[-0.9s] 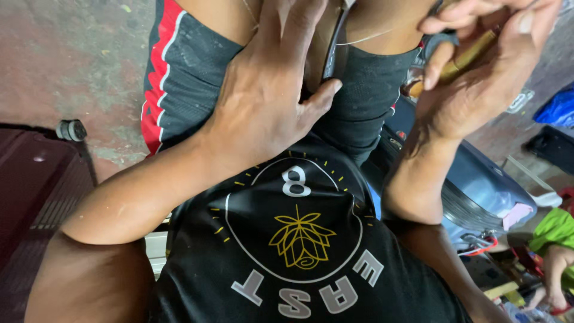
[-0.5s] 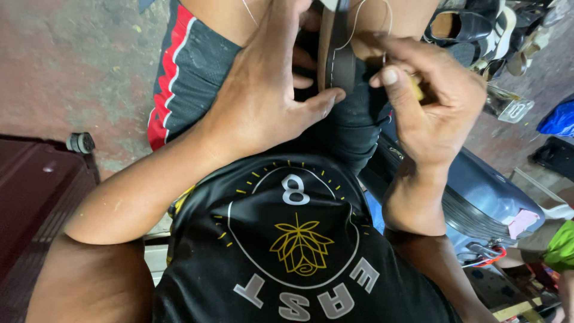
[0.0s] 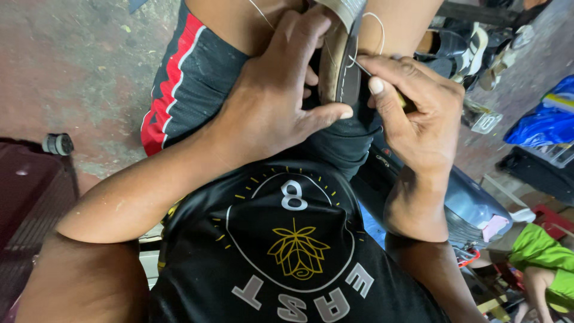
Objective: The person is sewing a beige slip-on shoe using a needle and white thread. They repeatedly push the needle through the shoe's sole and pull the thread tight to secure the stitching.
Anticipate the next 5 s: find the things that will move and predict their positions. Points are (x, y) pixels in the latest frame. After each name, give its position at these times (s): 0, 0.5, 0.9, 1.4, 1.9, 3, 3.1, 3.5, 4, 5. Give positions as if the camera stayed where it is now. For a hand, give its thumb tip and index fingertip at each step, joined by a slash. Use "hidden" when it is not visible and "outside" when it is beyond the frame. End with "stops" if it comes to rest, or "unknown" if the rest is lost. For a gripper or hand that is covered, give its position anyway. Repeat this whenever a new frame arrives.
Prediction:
beige slip-on shoe: (341, 40) (345, 41) (354, 43) (355, 43) (351, 46) (359, 53) (358, 57) (352, 61) (354, 63) (359, 65)
wooden-handled sewing awl: (391, 90) (398, 83) (407, 79) (407, 85) (407, 85) (407, 81) (405, 81) (398, 85) (398, 88) (400, 84)
white thread: (378, 23) (377, 33) (383, 41) (390, 36) (386, 39) (365, 46) (362, 49) (356, 54) (357, 57) (354, 58)
left hand: (348, 114)/(324, 18) (337, 87)/(338, 16) (343, 58)/(336, 34) (342, 55)/(327, 48) (338, 55)/(330, 47) (347, 60)/(346, 47) (348, 61)/(347, 46) (346, 65)/(342, 45) (344, 61)/(337, 52) (347, 63)/(340, 55)
right hand: (370, 76)/(366, 62) (390, 80)/(377, 60) (403, 68)/(384, 56) (389, 81)/(379, 71) (386, 79)/(374, 67) (384, 75)/(382, 73) (384, 74)/(380, 74) (377, 76)/(373, 77) (375, 83)/(377, 85) (370, 84)/(384, 87)

